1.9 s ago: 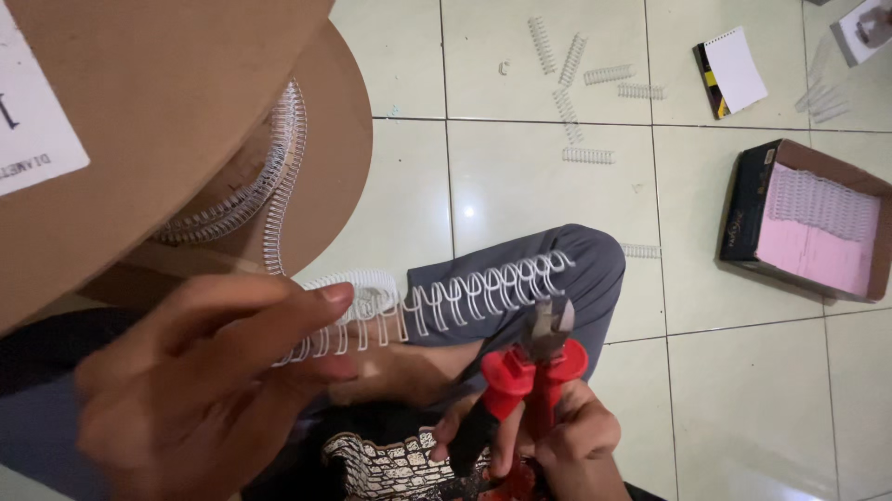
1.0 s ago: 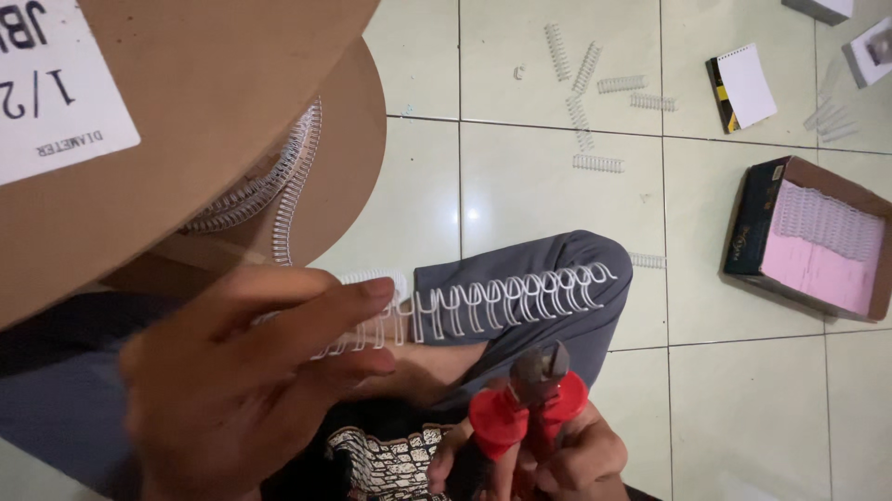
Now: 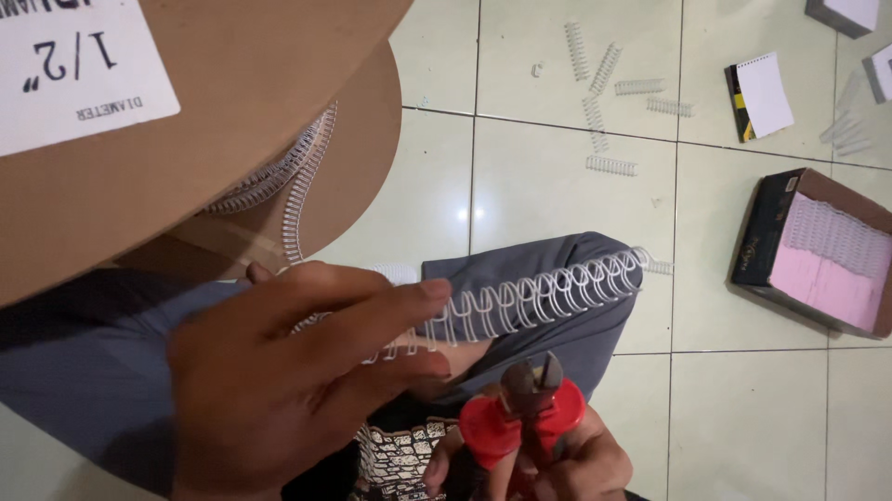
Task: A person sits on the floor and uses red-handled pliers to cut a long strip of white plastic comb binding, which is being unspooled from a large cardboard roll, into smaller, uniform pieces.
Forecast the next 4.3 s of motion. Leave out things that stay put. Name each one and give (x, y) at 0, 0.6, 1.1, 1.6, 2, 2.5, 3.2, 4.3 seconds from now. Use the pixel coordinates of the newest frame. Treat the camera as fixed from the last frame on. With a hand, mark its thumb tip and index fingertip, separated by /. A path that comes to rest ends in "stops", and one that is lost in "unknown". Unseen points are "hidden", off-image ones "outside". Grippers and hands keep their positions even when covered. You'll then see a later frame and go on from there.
red-handled cutting pliers: (523, 420) (513, 423) (514, 420) (491, 393) (497, 384) (499, 379) (495, 378) (501, 385)
long white binding strip: (460, 317) (467, 311) (465, 302) (459, 287) (455, 286) (448, 286) (445, 287) (443, 298)
left hand: (444, 358)/(436, 304) (466, 348)/(448, 299) (456, 344)/(454, 302) (439, 336)/(455, 304) (429, 346)/(452, 305) (436, 349)/(455, 309) (438, 345)/(452, 312) (451, 361)/(462, 326)
right hand: (444, 498)/(509, 486) (540, 499)/(449, 441) outside/(496, 424) (504, 485)/(469, 472) (519, 481)/(468, 410) (517, 451)/(471, 381) (537, 445)/(500, 421) (528, 459)/(493, 412)

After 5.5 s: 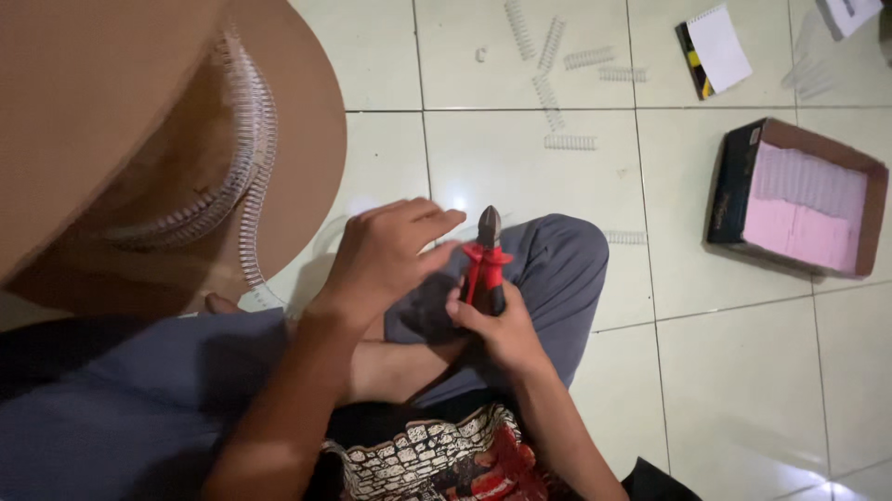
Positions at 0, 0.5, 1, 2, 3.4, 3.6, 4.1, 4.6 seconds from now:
red-handled cutting pliers: (485, 264) (481, 287) (638, 251) (500, 403) (467, 399) (451, 397) (438, 397) (428, 405)
long white binding strip: (255, 271) (436, 348) (492, 351) (381, 345) (386, 322) (387, 316) (390, 310) (390, 309)
left hand: (458, 250)/(459, 233) (441, 397)/(455, 311) (469, 388)/(484, 345) (321, 389)/(344, 329) (347, 359)/(373, 301) (352, 347)/(377, 293) (361, 343)/(389, 292) (362, 335)/(395, 289)
right hand: (444, 312)/(457, 299) (454, 361)/(453, 329) (590, 345)/(585, 305) (500, 477)/(435, 411) (480, 477)/(429, 430) (470, 476)/(412, 413) (459, 480)/(420, 437) (459, 486)/(405, 431)

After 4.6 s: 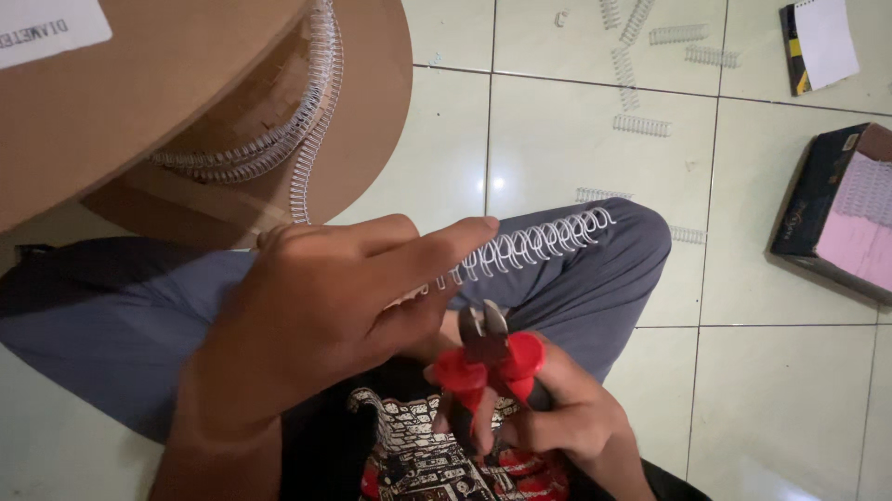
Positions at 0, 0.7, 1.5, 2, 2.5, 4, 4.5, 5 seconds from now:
red-handled cutting pliers: (488, 367) (491, 328) (487, 302) (489, 293) (483, 278) (517, 244) (571, 212) (585, 171)
long white binding strip: (481, 260) (449, 242) (475, 215) (482, 207) (307, 208) (464, 291) (470, 256) (472, 222)
short white binding piece: hidden hidden hidden (522, 181) (509, 185) (441, 6) stops
left hand: (447, 283)/(491, 240) (460, 264)/(474, 205) (415, 241)/(475, 194) (429, 233)/(479, 190) (456, 256)/(486, 187) (465, 314)/(480, 270) (459, 276)/(458, 250) (472, 244)/(475, 220)
right hand: (514, 450)/(462, 389) (508, 401)/(500, 401) (514, 374)/(500, 375) (497, 360)/(484, 341) (456, 330)/(481, 339) (467, 302)/(481, 283) (500, 283)/(517, 245) (530, 238)/(537, 203)

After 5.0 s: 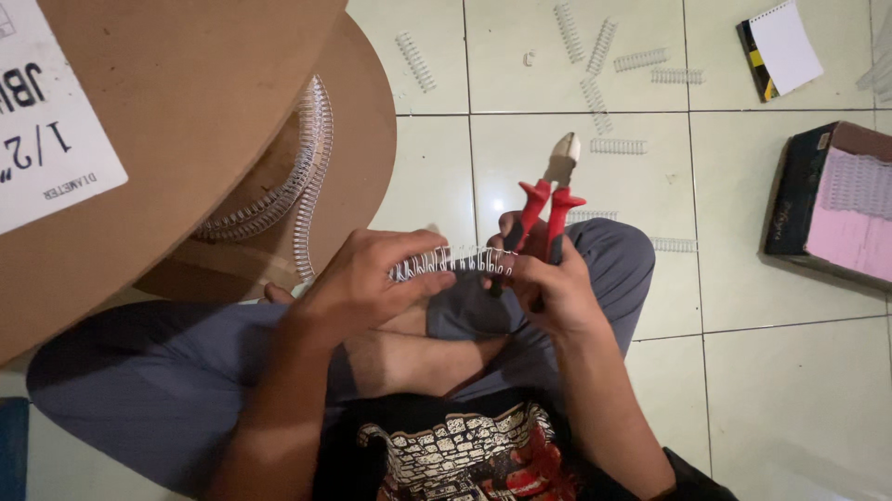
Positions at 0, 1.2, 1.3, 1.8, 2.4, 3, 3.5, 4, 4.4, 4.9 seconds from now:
red-handled cutting pliers: (548, 203) (504, 286) (501, 285) (496, 292) (488, 302) (499, 303) (498, 298) (490, 288) (481, 300) (473, 312)
long white binding strip: (449, 260) (412, 269) (398, 265) (397, 246) (400, 257) (413, 247) (412, 226) (416, 232) (420, 237) (424, 242)
left hand: (447, 282)/(449, 260) (422, 299)/(412, 254) (420, 290)/(410, 248) (408, 270)/(402, 227) (415, 282)/(403, 244) (426, 273)/(417, 231) (422, 251)/(416, 209) (422, 259)/(421, 218) (425, 261)/(423, 222) (432, 271)/(428, 227)
right hand: (504, 270)/(510, 236) (473, 344)/(472, 310) (471, 346)/(470, 309) (471, 353)/(464, 317) (466, 364)/(458, 327) (479, 366)/(465, 314) (500, 382)/(443, 309) (504, 375)/(445, 297) (494, 386)/(435, 317) (491, 392)/(429, 325)

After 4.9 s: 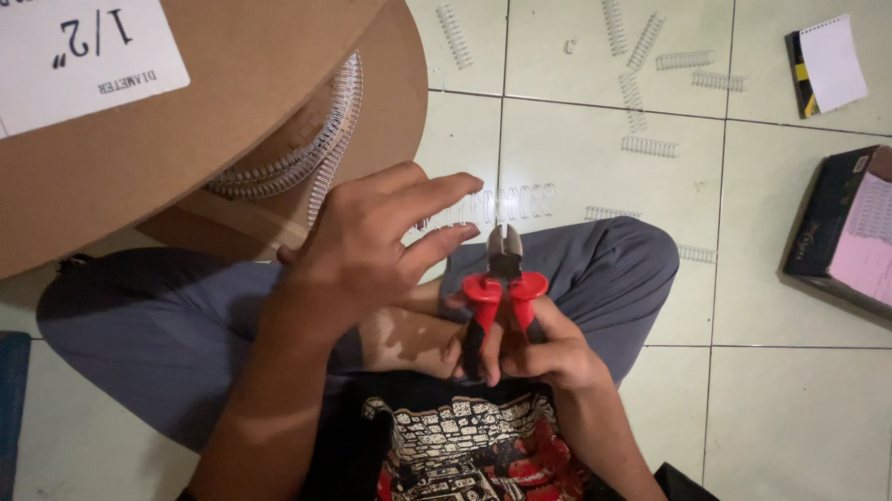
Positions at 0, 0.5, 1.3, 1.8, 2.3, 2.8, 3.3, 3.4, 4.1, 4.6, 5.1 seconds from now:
red-handled cutting pliers: (503, 292) (499, 301) (482, 317) (472, 329) (601, 293) (606, 303) (566, 309) (547, 315) (568, 301) (569, 302) (556, 313)
long white binding strip: (471, 210) (481, 213) (493, 226) (487, 241) (502, 229) (482, 219) (487, 190) (484, 198) (471, 207) (483, 212) (493, 221)
left hand: (475, 241)/(478, 195) (479, 244)/(482, 203) (467, 238)/(490, 216) (469, 234)/(490, 215) (434, 253)/(494, 176) (438, 253)/(478, 206) (444, 232)/(458, 195) (438, 227)/(461, 202) (432, 225)/(446, 200) (439, 241)/(451, 211) (437, 252)/(451, 227)
right hand: (514, 375)/(457, 301) (508, 384)/(452, 315) (510, 404)/(449, 340) (510, 417)/(442, 369) (592, 384)/(541, 321) (595, 391)/(548, 335) (565, 401)/(518, 331) (555, 401)/(496, 334) (565, 384)/(521, 296) (572, 392)/(517, 307) (570, 398)/(504, 321)

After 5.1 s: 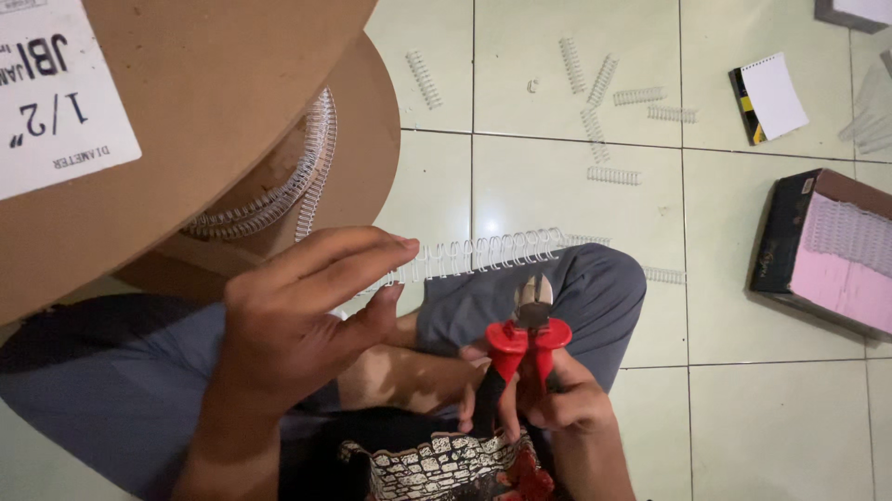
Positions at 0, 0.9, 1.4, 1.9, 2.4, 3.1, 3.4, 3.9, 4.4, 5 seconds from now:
red-handled cutting pliers: (527, 340) (512, 345) (511, 349) (508, 355) (500, 358) (486, 371) (471, 366) (471, 333) stops
long white binding strip: (453, 257) (460, 265) (457, 267) (460, 267) (461, 272) (469, 273) (470, 274) (467, 247) stops
left hand: (400, 289)/(414, 264) (405, 290)/(422, 267) (406, 289)/(423, 266) (408, 291)/(429, 266) (413, 291)/(435, 272) (418, 290)/(444, 278) (417, 292)/(451, 276) (424, 292)/(447, 264) (417, 281)/(449, 264) (424, 290)/(454, 267)
right hand: (544, 425)/(477, 351) (529, 434)/(462, 361) (527, 440)/(456, 368) (523, 448)/(467, 368) (515, 447)/(498, 308) (509, 456)/(446, 395) (500, 456)/(458, 422) (487, 414)/(460, 403) (488, 417)/(458, 407) (489, 411)/(471, 398)

